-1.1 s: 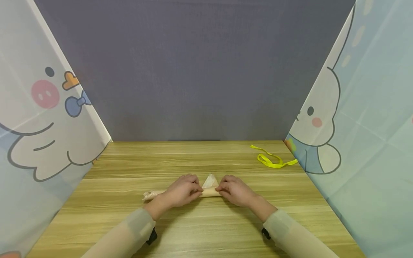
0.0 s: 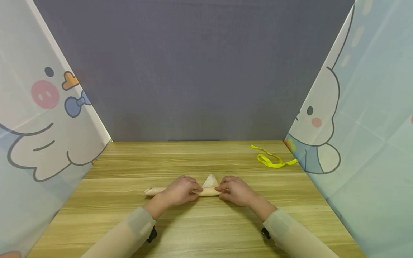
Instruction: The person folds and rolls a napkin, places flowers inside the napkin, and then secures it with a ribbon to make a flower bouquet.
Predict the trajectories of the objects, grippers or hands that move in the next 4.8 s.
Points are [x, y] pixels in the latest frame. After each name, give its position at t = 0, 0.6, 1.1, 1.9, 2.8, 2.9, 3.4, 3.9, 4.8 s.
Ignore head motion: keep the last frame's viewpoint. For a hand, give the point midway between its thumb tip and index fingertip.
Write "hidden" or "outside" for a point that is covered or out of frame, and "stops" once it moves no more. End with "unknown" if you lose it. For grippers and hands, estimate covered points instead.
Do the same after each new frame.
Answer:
left hand: [198, 198] [199, 192] [199, 196] [202, 195] [203, 198] [203, 198] [204, 193] [204, 188] [208, 189]

